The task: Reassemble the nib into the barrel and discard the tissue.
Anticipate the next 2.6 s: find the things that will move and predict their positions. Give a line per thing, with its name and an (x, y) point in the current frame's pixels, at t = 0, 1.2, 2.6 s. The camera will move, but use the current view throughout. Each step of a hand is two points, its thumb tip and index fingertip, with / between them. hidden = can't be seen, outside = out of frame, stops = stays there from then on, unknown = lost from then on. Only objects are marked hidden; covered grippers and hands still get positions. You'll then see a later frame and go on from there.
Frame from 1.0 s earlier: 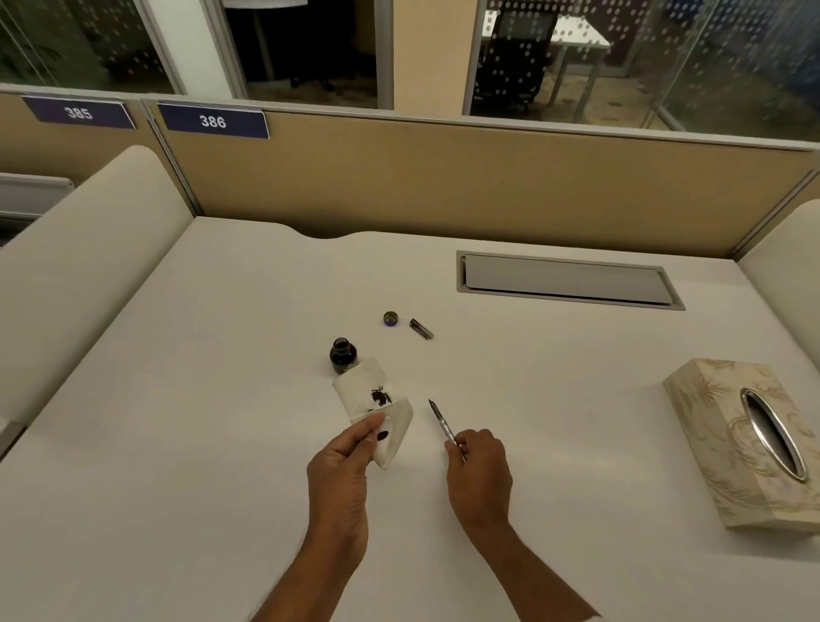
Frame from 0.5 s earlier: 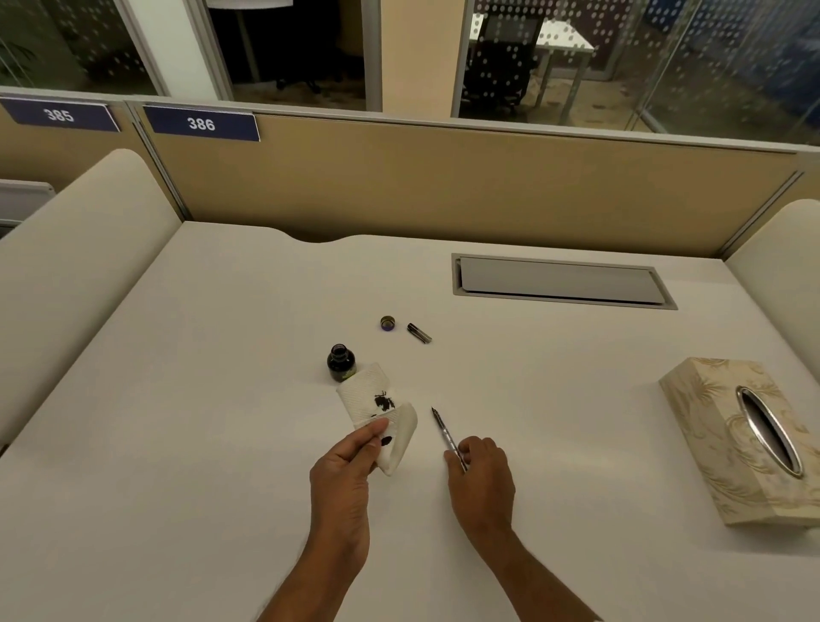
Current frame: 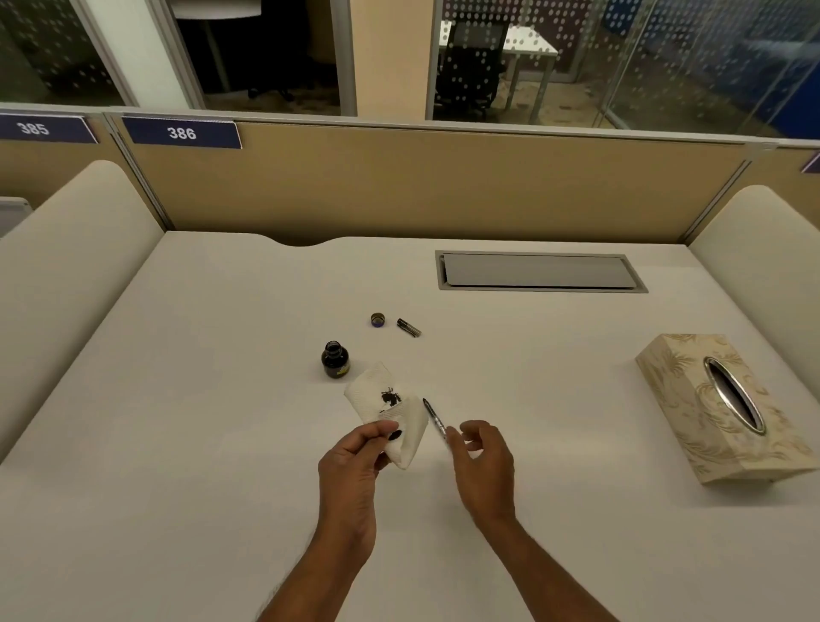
ink-stained white tissue: (389, 409) outside outside
left hand: (388, 442)/(397, 428) outside outside
right hand: (452, 432)/(458, 433) outside outside

